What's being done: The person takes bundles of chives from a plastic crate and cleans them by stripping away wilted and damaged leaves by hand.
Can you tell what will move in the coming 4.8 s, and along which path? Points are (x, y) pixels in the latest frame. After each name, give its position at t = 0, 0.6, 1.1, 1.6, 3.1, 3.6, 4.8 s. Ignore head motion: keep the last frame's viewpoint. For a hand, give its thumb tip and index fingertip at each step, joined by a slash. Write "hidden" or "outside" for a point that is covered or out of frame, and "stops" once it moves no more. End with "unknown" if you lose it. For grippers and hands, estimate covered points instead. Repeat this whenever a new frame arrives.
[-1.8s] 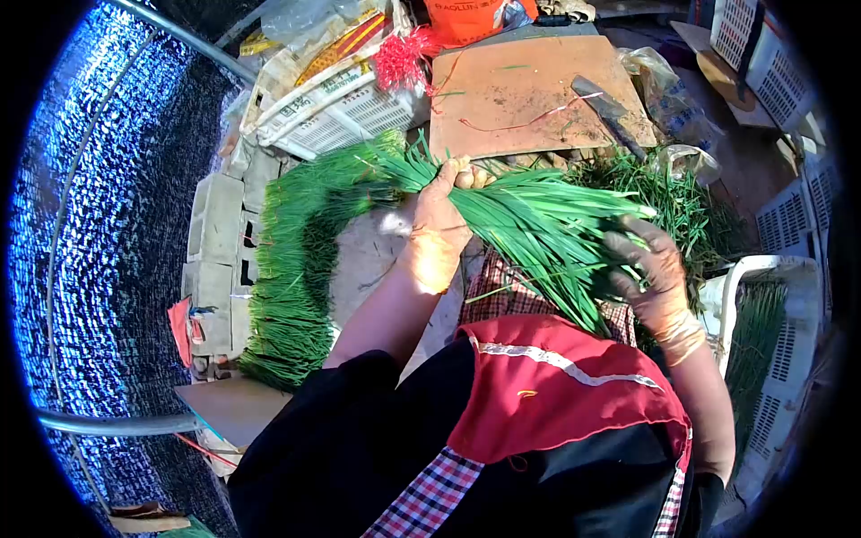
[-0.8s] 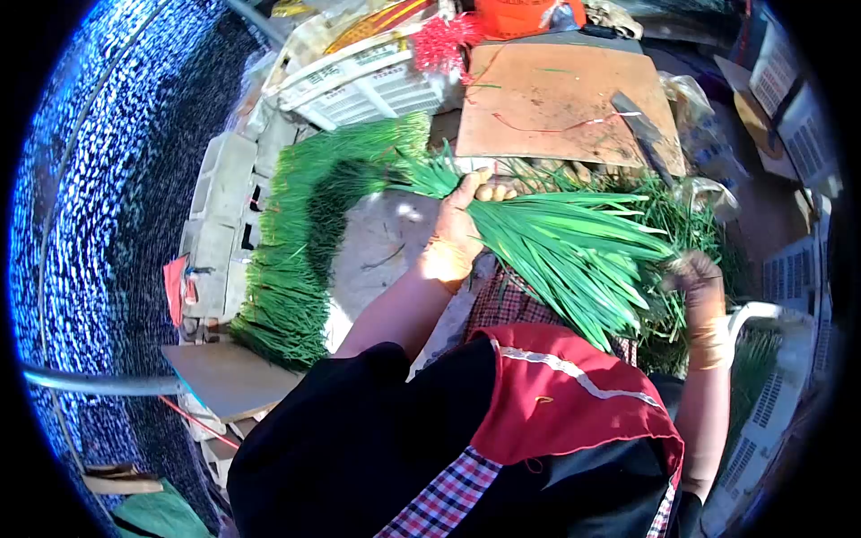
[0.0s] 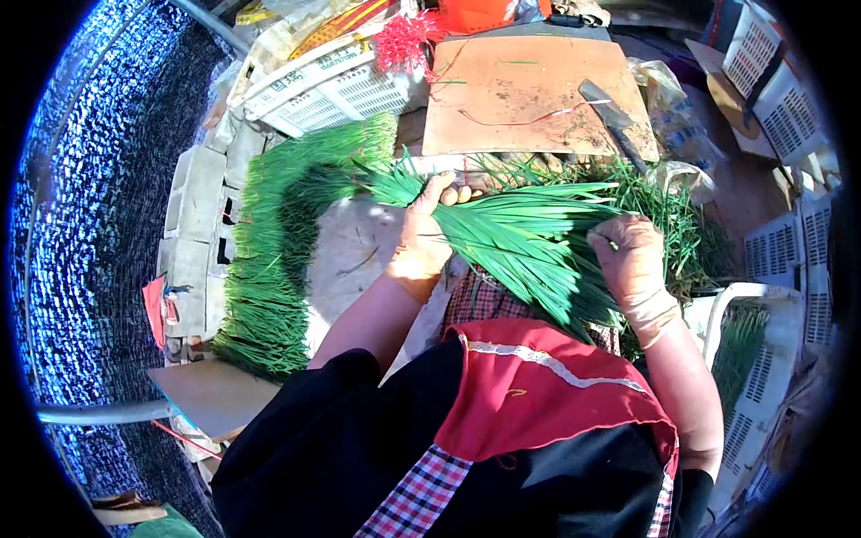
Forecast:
bunch of green chives: (509, 231) (515, 240) (499, 235) (519, 247) (524, 243) (529, 242) (541, 248)
left hand: (440, 178)/(448, 181) (431, 183)/(440, 190) (431, 182)/(442, 186) (422, 195)/(439, 195) (443, 198)/(447, 209) (448, 199)/(457, 210) (476, 216)/(471, 214)
right hand: (592, 240)/(600, 234) (686, 290)/(695, 286) (595, 239)/(579, 228) (630, 324)/(637, 307) (638, 241)/(632, 226) (668, 245)/(673, 227) (631, 300)/(627, 304)

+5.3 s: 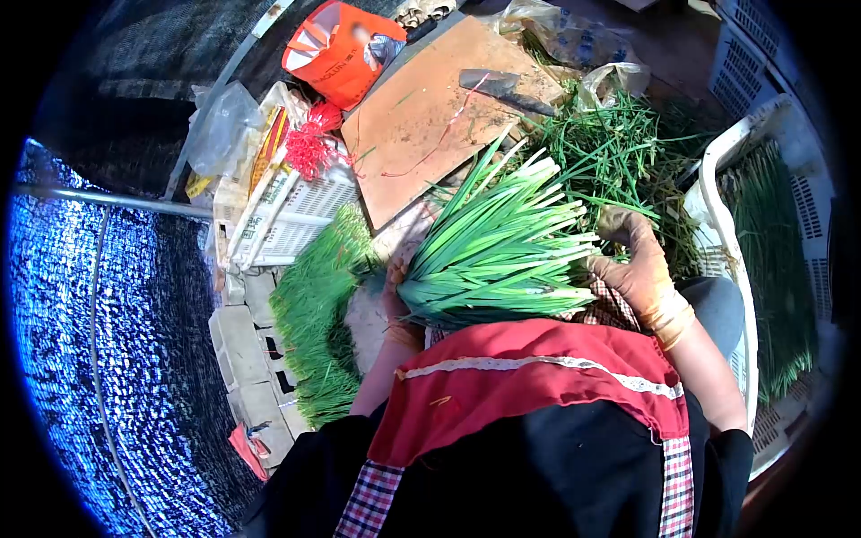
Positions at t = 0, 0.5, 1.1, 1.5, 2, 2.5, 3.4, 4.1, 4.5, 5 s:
bunch of green chives: (482, 256) (480, 256) (484, 257) (480, 254) (479, 252) (452, 267) (477, 147) (441, 139) (423, 135) (384, 111)
left hand: (401, 266)/(399, 268) (402, 267)/(401, 272) (401, 268)/(399, 274) (404, 262)/(413, 259) (394, 260)/(400, 268) (348, 254)/(362, 255) (452, 42)/(457, 52) (380, 25)/(393, 36) (332, 19)/(353, 25) (261, 21)/(288, 9)
right hand: (583, 266)/(605, 215) (593, 254)/(594, 238) (681, 230)/(686, 198) (578, 267)/(570, 256) (545, 274)/(543, 257) (677, 209)/(664, 201) (553, 281)/(570, 224) (610, 241)/(604, 221) (656, 216)/(643, 194) (655, 222)/(664, 194)

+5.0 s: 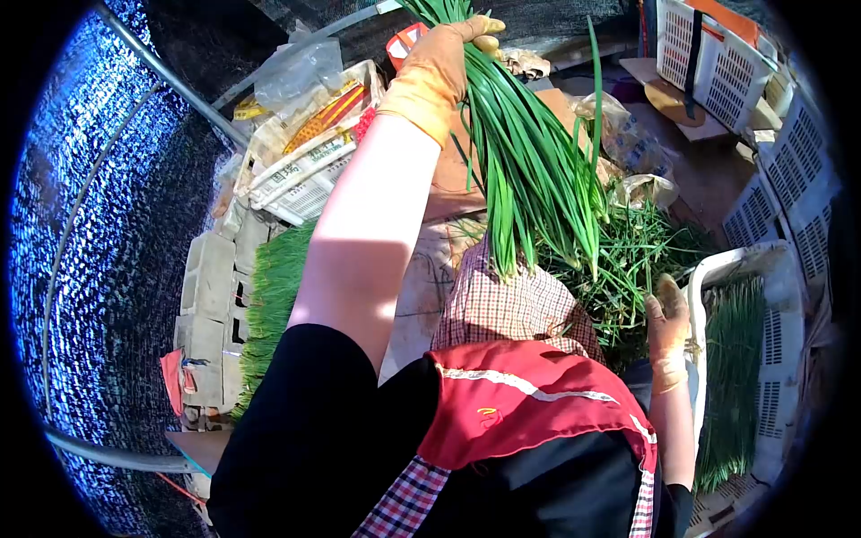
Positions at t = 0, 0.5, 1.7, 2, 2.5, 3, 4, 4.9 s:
bunch of green chives: (522, 134) (570, 129) (646, 195) (697, 213) (814, 249) (793, 225) (799, 212) (788, 224)
left hand: (481, 20)/(500, 26) (621, 28)/(623, 46) (549, 206)/(583, 171) (590, 207)/(576, 212) (584, 246)/(589, 202) (702, 267)/(702, 252) (631, 235)/(633, 209) (682, 226)/(679, 233)
right hand: (651, 295)/(663, 278) (621, 245)/(680, 167) (676, 132)/(655, 131) (745, 151)/(732, 155) unknown

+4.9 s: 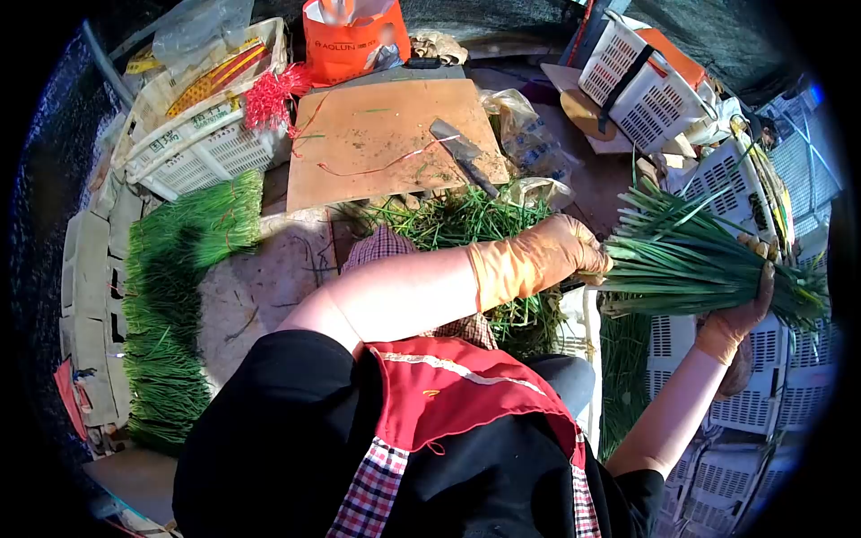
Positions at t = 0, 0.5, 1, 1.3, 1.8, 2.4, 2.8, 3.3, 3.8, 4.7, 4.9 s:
bunch of green chives: (702, 265) (734, 280) (742, 312) (733, 307) (717, 299) (716, 297) (700, 288) (685, 185) (691, 183) (534, 165) (533, 171)
left hand: (611, 265)/(605, 268) (473, 219)/(469, 219) (640, 285)/(647, 272) (666, 236)/(657, 228) (650, 248)/(677, 215) (552, 195)/(574, 184) (518, 265)/(533, 215) (601, 321)/(617, 307) (511, 242)/(501, 191) (558, 147)/(569, 120) (556, 139)/(562, 132)
right hand: (766, 271)/(763, 240) (797, 308)/(794, 270) (800, 344)/(795, 297) (792, 333)/(786, 302) (786, 304)/(782, 274) (782, 305)/(777, 279) (777, 290)/(770, 262) (758, 168)/(741, 146) (750, 155)/(735, 135) (577, 74)/(543, 66) (547, 83)/(539, 72)

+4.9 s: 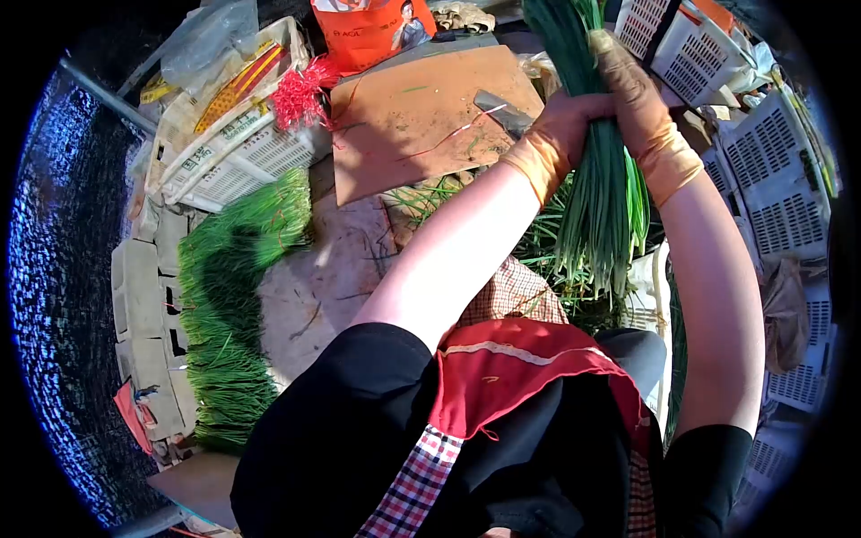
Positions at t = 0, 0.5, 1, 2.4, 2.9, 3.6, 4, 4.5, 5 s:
bunch of green chives: (599, 141) (557, 96) (500, 75) (418, 122) (415, 107) (411, 118) stops
left hand: (618, 103)/(621, 95) (548, 56)/(555, 50) (451, 34)/(471, 23) (422, 96)/(422, 107) (414, 97)/(375, 96) (370, 164)/(370, 150) (366, 160)/(360, 149) (366, 160)/(357, 156) (372, 93)/(373, 97)
right hand: (604, 42)/(586, 30) (638, 253)/(665, 220) (678, 292)/(677, 277) (407, 129)/(425, 125) (411, 159)/(437, 123) (468, 132)/(462, 129) (457, 139)/(458, 130) (477, 125)/(472, 117) (643, 257)/(645, 242)

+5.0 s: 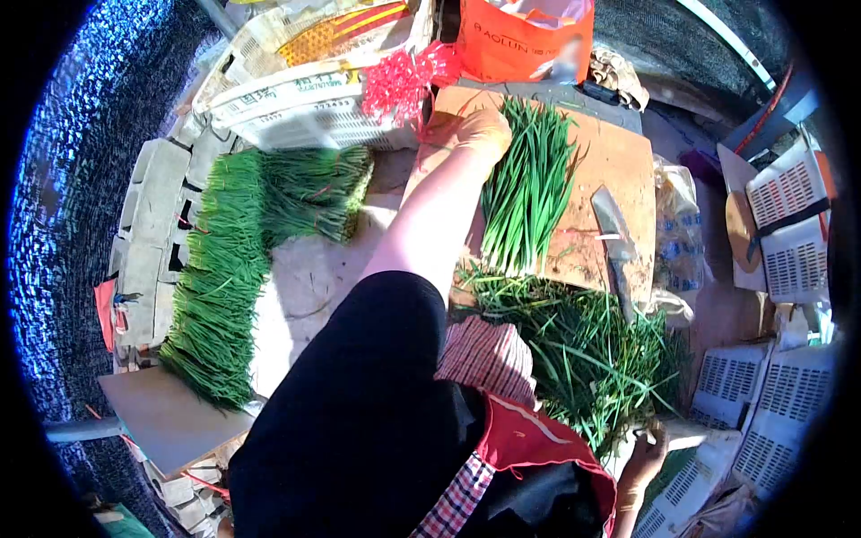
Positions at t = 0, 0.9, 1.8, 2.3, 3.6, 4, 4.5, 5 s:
left hand: (496, 131)/(494, 133) (512, 122)/(513, 127) (494, 121)/(502, 123) (524, 123)/(532, 129) (521, 130)/(528, 132) (548, 148)/(552, 146) (595, 314)/(604, 316) (653, 453)/(682, 444)
right hand: (644, 435)/(654, 424) (572, 179)/(569, 166) (535, 129)/(538, 134) (541, 120)/(536, 120) (535, 134)/(544, 117) (581, 175)/(578, 165) (599, 418)/(616, 400) (597, 533)/(596, 532)

